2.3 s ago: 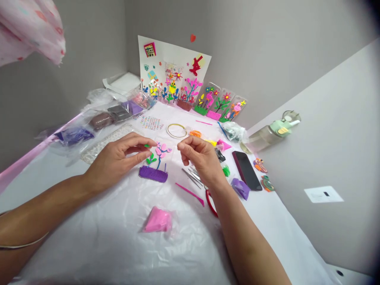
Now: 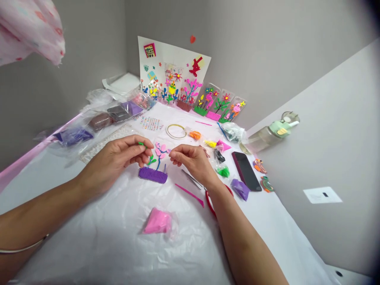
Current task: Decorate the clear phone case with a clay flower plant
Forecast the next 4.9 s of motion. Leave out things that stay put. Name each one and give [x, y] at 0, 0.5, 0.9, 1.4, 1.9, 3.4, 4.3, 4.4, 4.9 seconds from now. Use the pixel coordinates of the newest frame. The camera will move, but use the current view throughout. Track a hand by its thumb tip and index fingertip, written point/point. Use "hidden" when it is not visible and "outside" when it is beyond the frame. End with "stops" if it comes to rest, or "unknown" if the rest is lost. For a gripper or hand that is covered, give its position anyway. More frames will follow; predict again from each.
green clay leaf: [163, 163] [167, 160] [169, 159] [170, 158] [167, 162] [165, 164] [165, 160] stops
green clay leaf: [141, 144] [144, 145] [145, 149] [145, 148] [141, 148] [142, 147] [150, 158] stops
left hand: [148, 146]/[151, 148] [150, 149]/[156, 147] [151, 155]/[157, 151] [151, 152]/[157, 152] [145, 153]/[151, 155] [147, 150]/[152, 152] [153, 162]/[158, 166] stops
right hand: [168, 153]/[170, 158] [168, 156]/[168, 160] [167, 161]/[166, 161] [167, 161]/[165, 161] [166, 160]/[164, 162] [167, 161]/[171, 162] [166, 159]/[171, 161] [167, 158]/[171, 161] [168, 156]/[171, 159]

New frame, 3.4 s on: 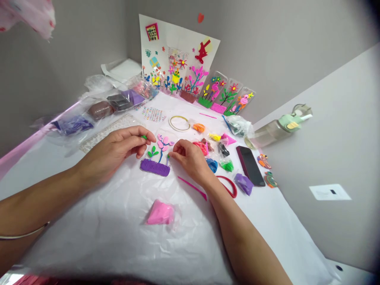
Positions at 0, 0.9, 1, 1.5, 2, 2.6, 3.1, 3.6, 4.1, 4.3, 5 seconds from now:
green clay leaf: [144, 138] [153, 149] [153, 150] [154, 152] [150, 148] [150, 148] [155, 144] [153, 151] [161, 149] [160, 150] [158, 145]
left hand: [150, 141]/[155, 143] [156, 153]/[161, 158] [155, 153]/[160, 158] [156, 155]/[159, 160] [154, 150]/[156, 156] [156, 152]/[156, 158] [161, 147]/[164, 146] [164, 161]/[161, 160] [162, 150]/[158, 151] [162, 153]/[159, 151] [159, 142]/[158, 144]
right hand: [170, 153]/[174, 155] [168, 151]/[174, 153] [169, 150]/[174, 153] [170, 148]/[174, 152] [171, 150]/[174, 155] [171, 149]/[170, 153] [171, 145]/[166, 139] [161, 157]/[149, 157] [164, 152]/[158, 153] [162, 152]/[156, 153] [160, 151]/[156, 143]

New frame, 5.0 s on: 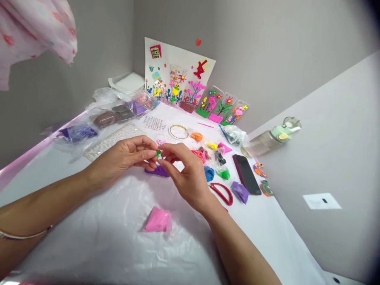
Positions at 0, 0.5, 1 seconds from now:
left hand: [159, 151]/[158, 152] [162, 158]/[161, 159] [161, 156]/[161, 158]

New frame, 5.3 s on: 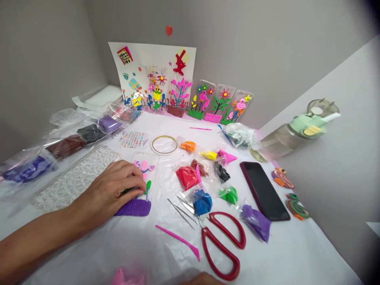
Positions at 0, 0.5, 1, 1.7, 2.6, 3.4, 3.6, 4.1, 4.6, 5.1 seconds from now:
small plastic bag of green clay: [229, 195] [229, 195] [228, 226] [177, 235] [161, 257] outside [181, 244] [239, 219] [175, 242] [161, 251]
small lump of green clay: hidden hidden hidden hidden [138, 251] [104, 243] [124, 251] [132, 238] [136, 230] [138, 245]
left hand: [144, 187]/[145, 192] [131, 182]/[135, 170] [127, 245]/[141, 223] [149, 227]/[155, 230] [142, 254]/[137, 260] outside/[111, 276] [118, 241]/[133, 246] [127, 241]/[124, 236] [153, 237]/[160, 228] [159, 249]/[160, 248]

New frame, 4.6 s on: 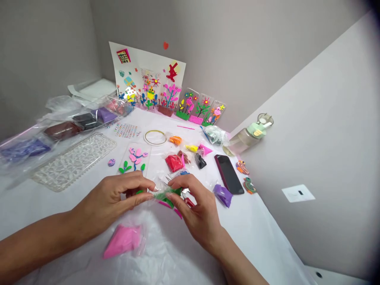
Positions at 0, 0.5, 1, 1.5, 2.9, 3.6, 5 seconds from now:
small plastic bag of green clay: [169, 196] [161, 198] [165, 202] [167, 196] [174, 195] [207, 173] [207, 173]
small lump of green clay: [139, 192] [142, 199] [140, 192] [138, 185] [128, 180] [135, 172] [125, 162]
left hand: [153, 194]/[156, 193] [159, 199]/[157, 203] [151, 197]/[138, 203] [152, 192]/[142, 193] [148, 183]/[147, 188] [134, 169]/[145, 167] [130, 152]/[133, 172]
right hand: [169, 193]/[170, 193] [170, 205]/[157, 207] [164, 203]/[173, 202] [163, 197]/[167, 196] [177, 188]/[178, 191] [213, 168]/[209, 165] [144, 162]/[137, 164]

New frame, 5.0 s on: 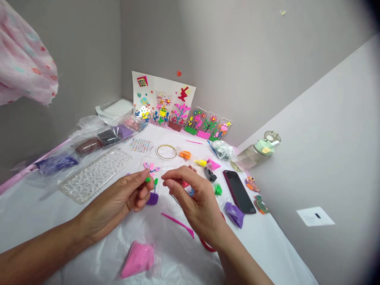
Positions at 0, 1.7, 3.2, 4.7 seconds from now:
tiny green clay piece: hidden [164, 178] [157, 189] hidden
right hand: [165, 181]/[159, 183] [163, 179]/[161, 182] [158, 190]/[156, 190] [156, 187]/[161, 188]

